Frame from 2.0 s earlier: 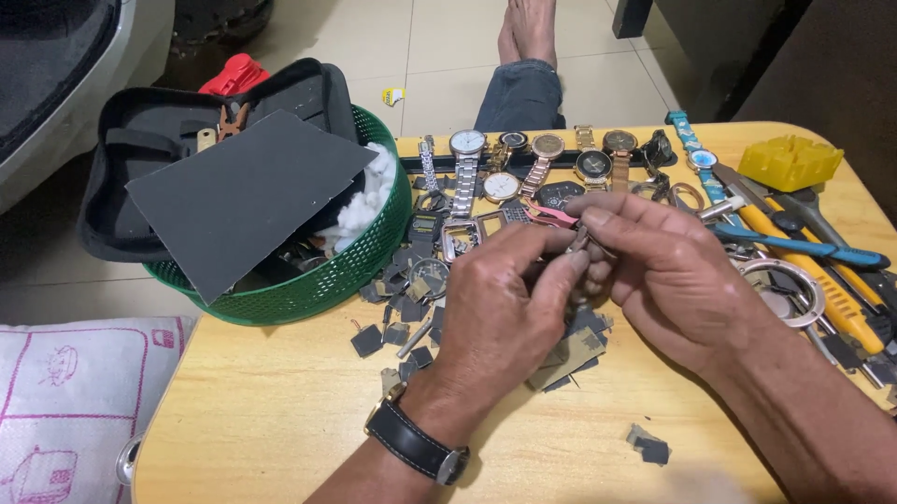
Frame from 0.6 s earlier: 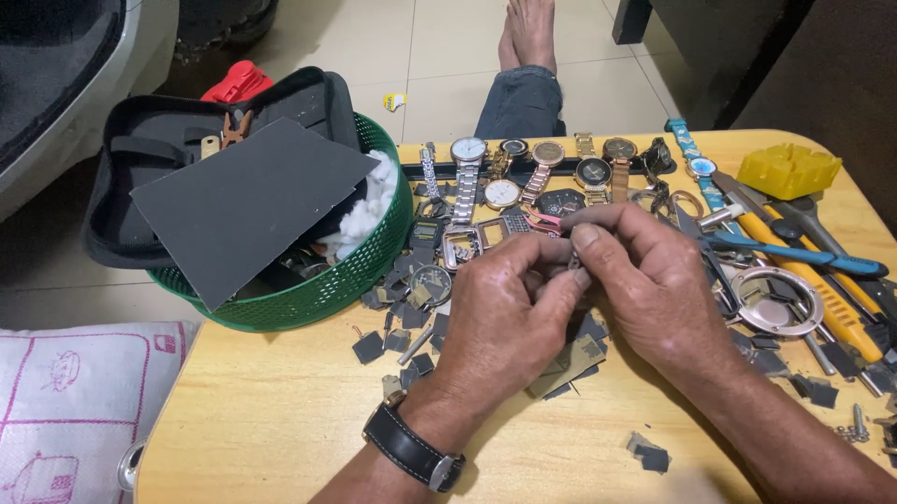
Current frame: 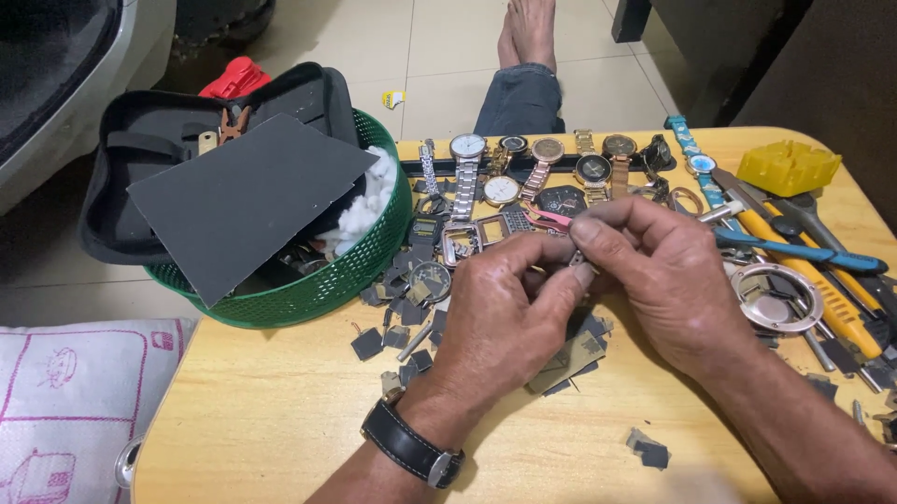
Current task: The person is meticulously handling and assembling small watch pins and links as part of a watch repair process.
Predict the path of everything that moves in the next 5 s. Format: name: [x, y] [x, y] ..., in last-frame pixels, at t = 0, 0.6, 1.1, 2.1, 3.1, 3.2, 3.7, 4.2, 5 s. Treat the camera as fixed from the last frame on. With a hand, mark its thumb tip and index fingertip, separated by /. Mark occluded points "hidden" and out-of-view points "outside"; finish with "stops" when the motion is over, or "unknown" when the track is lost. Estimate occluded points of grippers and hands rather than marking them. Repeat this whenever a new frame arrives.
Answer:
round metal watch case ring: [577, 259] [593, 263] [582, 249] [570, 226] [574, 259] [568, 253] [561, 222] [564, 225] [548, 232]
small folded sandpaper piece: hidden [588, 236] [577, 223] hidden hidden hidden [581, 216] [581, 226] hidden
left hand: [580, 278]/[585, 265] [590, 284]/[595, 274] [588, 277]/[590, 256] [559, 269]/[572, 222] [563, 268]/[548, 183] [560, 262]/[533, 182] [545, 242]/[516, 166] [543, 246]/[552, 186] [529, 223]/[545, 204]
right hand: [588, 235]/[576, 229] [600, 220]/[593, 219] [598, 216]/[593, 211] [579, 239]/[587, 206] [579, 233]/[574, 254] [578, 242]/[570, 247] [570, 236]/[565, 230] [566, 244]/[569, 271] [553, 261]/[554, 274]

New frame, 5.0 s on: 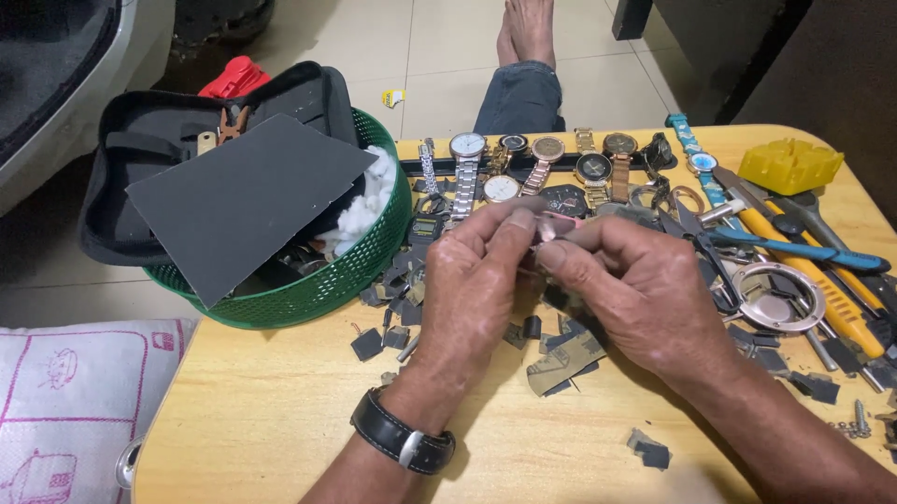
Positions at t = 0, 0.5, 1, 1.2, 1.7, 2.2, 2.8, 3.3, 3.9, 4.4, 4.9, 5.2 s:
round metal watch case ring: [547, 232] [536, 236] [537, 236] [547, 234] [548, 231] [582, 250] [599, 251] [597, 252] [599, 253] [591, 251] [587, 250] [593, 244]
small folded sandpaper piece: hidden hidden hidden [549, 250] [557, 234] [588, 242] [591, 227] [591, 225] [594, 226] [594, 226] [598, 242] [596, 232]
left hand: [528, 223]/[544, 204] [513, 222]/[515, 196] [511, 214]/[516, 191] [527, 223]/[533, 201] [525, 219]/[536, 199] [579, 269]/[587, 251] [589, 281]/[586, 269] [590, 287]/[591, 280] [599, 287]/[585, 280] [595, 280]/[582, 277] [595, 282]/[573, 201] [582, 276]/[562, 179]
right hand: [552, 261]/[553, 275] [545, 281]/[535, 260] [545, 276]/[538, 255] [545, 270]/[551, 270] [561, 248]/[558, 267] [601, 234]/[586, 216] [616, 207]/[607, 197] [618, 209]/[603, 193] [614, 200]/[600, 199] [614, 207]/[594, 198] [613, 220]/[601, 204] [622, 204]/[602, 203]

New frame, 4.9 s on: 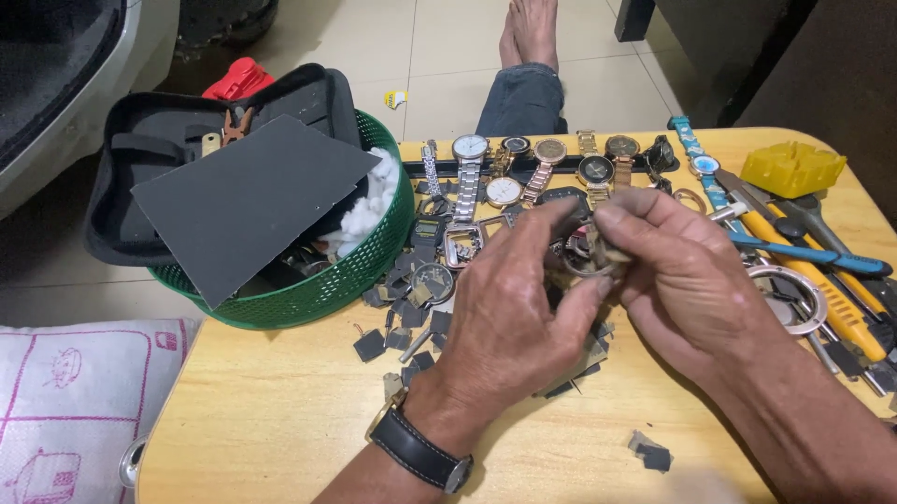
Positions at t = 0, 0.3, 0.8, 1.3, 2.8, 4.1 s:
round metal watch case ring: [589, 249] [594, 243] [577, 238] [583, 274] [581, 253] [578, 235]
small folded sandpaper piece: [600, 241] [597, 231] [594, 224] hidden [592, 244] [606, 223]
left hand: [596, 281]/[575, 200] [584, 275]/[564, 178] [583, 255]/[546, 187] [559, 258]/[548, 173] [557, 249]/[572, 225] [573, 255]/[566, 249]
right hand: [614, 219]/[602, 204] [624, 203]/[604, 202] [616, 207]/[600, 208] [585, 232]/[570, 254] [602, 229]/[573, 248] [634, 201]/[605, 232]

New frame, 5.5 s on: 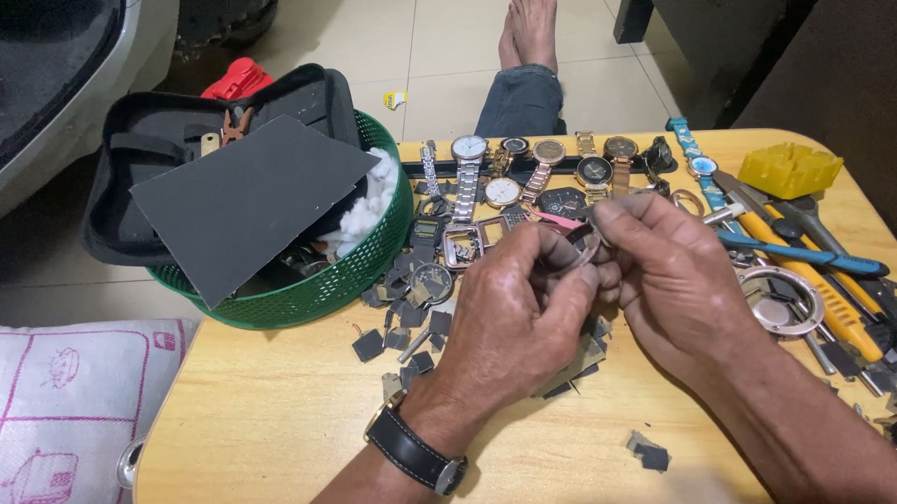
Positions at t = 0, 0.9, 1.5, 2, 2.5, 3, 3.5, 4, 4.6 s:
round metal watch case ring: [582, 249] [588, 244] [570, 235] [565, 231] [566, 231] [577, 241] [577, 244] [580, 253] [565, 246]
small folded sandpaper piece: [593, 221] [582, 230] [582, 247] [586, 237] [591, 233] [593, 238] [587, 239] [577, 235] [568, 238]
left hand: [585, 277]/[579, 277] [567, 244]/[577, 268] [565, 259]/[582, 251] [569, 259]/[589, 248] [570, 262]/[589, 249] [566, 262]/[589, 269] [563, 255]/[579, 266] [570, 261]/[581, 282] [553, 250]/[572, 253]
right hand: [611, 213]/[602, 215] [600, 225]/[584, 218] [593, 234]/[586, 219] [600, 221]/[589, 201] [602, 218]/[598, 202] [604, 220]/[589, 212] [600, 228]/[594, 209] [589, 232]/[587, 220] [579, 238]/[574, 230]

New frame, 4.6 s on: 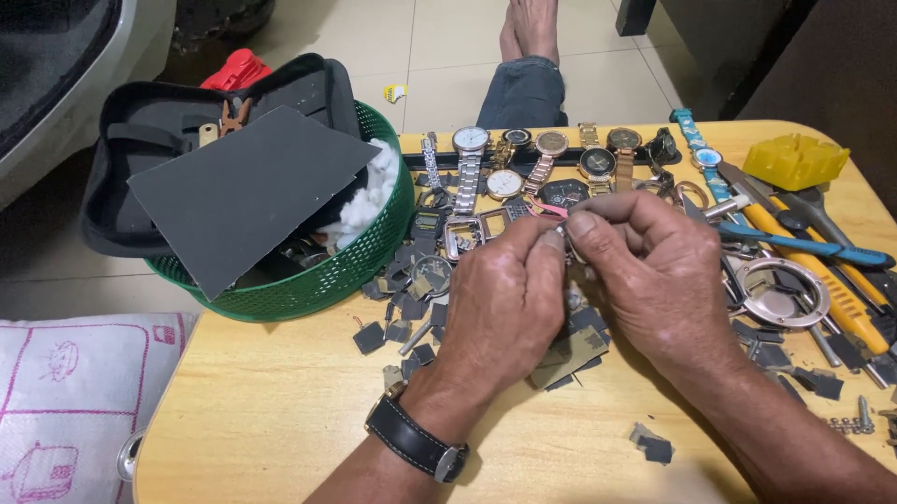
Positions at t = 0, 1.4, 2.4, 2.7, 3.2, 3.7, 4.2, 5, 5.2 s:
round metal watch case ring: [565, 238] [584, 243] [567, 239] [573, 234] [576, 233] [570, 228] [581, 230] [573, 238] [570, 238]
small folded sandpaper piece: [568, 231] [584, 223] [572, 231] [585, 231] [584, 230] [580, 238] [592, 223] [577, 239] [574, 239]
left hand: [552, 242]/[572, 245] [569, 254]/[590, 259] [558, 245]/[579, 251] [557, 254]/[589, 249] [562, 243]/[590, 237] [558, 244]/[587, 224] [568, 238]/[591, 244] [566, 253]/[589, 251] [566, 256]/[591, 244]
right hand: [579, 231]/[574, 223] [599, 220]/[595, 196] [584, 227]/[589, 202] [598, 216]/[593, 195] [595, 218]/[593, 199] [592, 221]/[589, 199] [606, 205]/[600, 184] [589, 227]/[585, 211] [586, 231]/[582, 217]

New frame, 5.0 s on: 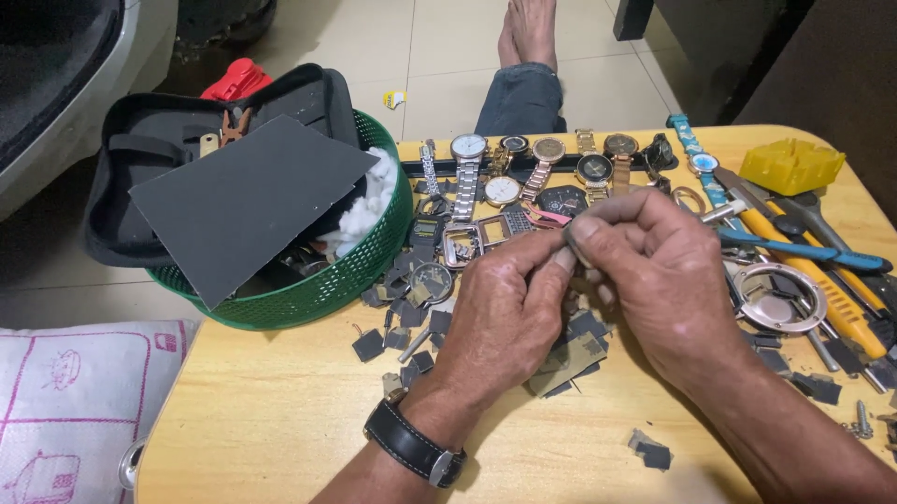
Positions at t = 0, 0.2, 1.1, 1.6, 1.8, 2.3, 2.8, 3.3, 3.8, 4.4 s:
small folded sandpaper piece: [576, 245] [573, 245] [591, 231] [589, 234] [596, 224] [599, 224] [590, 227] [585, 228] [587, 221] [592, 223]
left hand: [565, 260]/[587, 257] [564, 262]/[590, 250] [576, 256]/[599, 256] [554, 260]/[591, 248] [554, 256]/[594, 245] [545, 263]/[588, 252] [570, 250]/[589, 260] [570, 250]/[590, 250] [563, 249]/[584, 254] [558, 240]/[578, 264]
right hand: [588, 233]/[584, 218] [584, 237]/[581, 223] [603, 215]/[598, 203] [603, 221]/[606, 201] [610, 213]/[617, 191] [615, 210]/[620, 192] [603, 223]/[602, 205] [594, 221]/[600, 201] [598, 221]/[607, 198] [601, 217]/[599, 196]

